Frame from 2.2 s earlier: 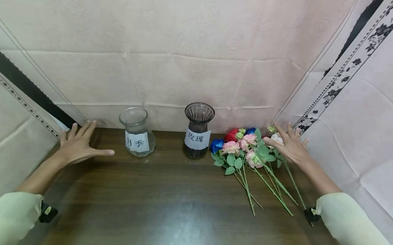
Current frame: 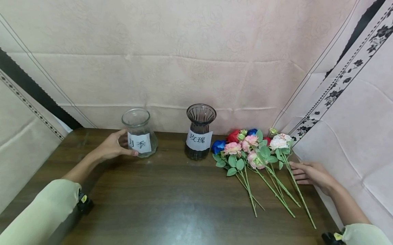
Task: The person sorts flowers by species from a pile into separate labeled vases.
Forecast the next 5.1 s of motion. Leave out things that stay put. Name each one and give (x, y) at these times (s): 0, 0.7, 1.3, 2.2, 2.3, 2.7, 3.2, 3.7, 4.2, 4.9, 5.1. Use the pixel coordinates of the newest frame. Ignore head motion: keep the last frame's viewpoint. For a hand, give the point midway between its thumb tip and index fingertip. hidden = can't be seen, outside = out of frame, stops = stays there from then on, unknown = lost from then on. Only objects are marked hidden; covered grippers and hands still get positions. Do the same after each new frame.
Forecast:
cream-white flower stem: (282, 153) (282, 153) (282, 152) (279, 142) (278, 142) (277, 135) (273, 124) (278, 115) (274, 105) (264, 95) (256, 90)
right hand: (290, 164) (285, 177) (282, 175) (273, 159) (270, 157) (265, 148) (252, 136) (251, 126) (245, 111) (229, 97) (222, 93)

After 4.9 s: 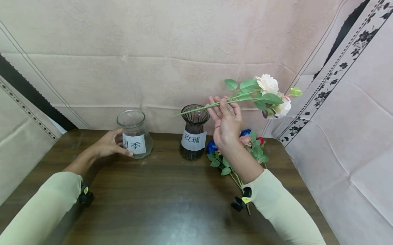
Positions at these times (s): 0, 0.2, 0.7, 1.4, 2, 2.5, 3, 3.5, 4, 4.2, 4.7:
cream-white flower stem: (255, 95) (248, 91) (228, 81) (192, 88) (171, 92) (151, 102) stops
right hand: (222, 97) (215, 93) (195, 85) (165, 95) (148, 104) (146, 120) (158, 137) (169, 146) (186, 147) (193, 147) (214, 143)

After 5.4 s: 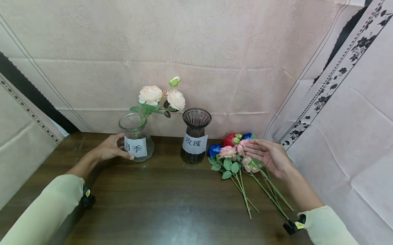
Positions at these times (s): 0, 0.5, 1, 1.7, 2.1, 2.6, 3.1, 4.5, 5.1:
pink flower stem: (253, 162) (253, 162) (253, 162) (255, 160) (256, 157) (260, 148) (261, 143) (262, 131) (262, 123)
right hand: (249, 141) (273, 146) (268, 167) (262, 180) (261, 180) (260, 170) (259, 163) (242, 135) (238, 122)

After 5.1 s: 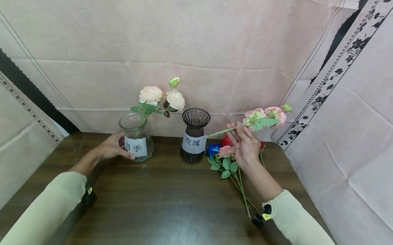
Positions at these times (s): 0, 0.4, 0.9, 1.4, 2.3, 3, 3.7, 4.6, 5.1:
pink flower stem: (259, 122) (257, 113) (242, 105) (211, 109) (189, 108) (169, 106) (152, 117) stops
right hand: (236, 122) (231, 111) (212, 104) (182, 111) (164, 111) (147, 115) (139, 131) (164, 150) (179, 153)

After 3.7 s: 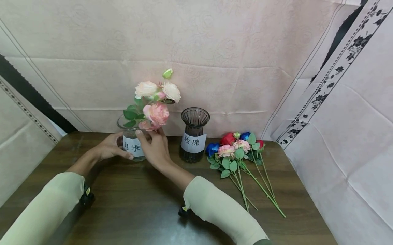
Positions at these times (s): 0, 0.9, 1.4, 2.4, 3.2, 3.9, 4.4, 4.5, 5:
pink flower stem: (232, 159) (232, 159) (232, 159) (232, 159) (232, 159) (227, 157) (225, 155) (224, 154) (225, 150)
right hand: (137, 131) (163, 150) (179, 153) (216, 152) (243, 163) (237, 182) (234, 179) stops

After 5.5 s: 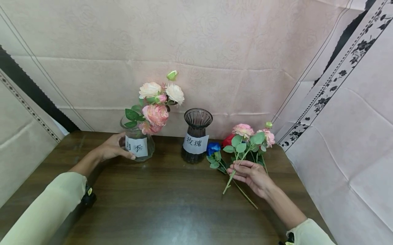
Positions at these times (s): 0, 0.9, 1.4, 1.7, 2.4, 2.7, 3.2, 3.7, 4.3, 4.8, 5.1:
pink flower stem: (249, 143) (261, 122) (265, 111) (256, 108) (231, 107) (221, 111) (206, 107) (195, 104) (195, 104) (195, 102) (194, 105)
right hand: (232, 165) (234, 134) (232, 118) (223, 115) (194, 116) (186, 116) (175, 110) (164, 109) stops

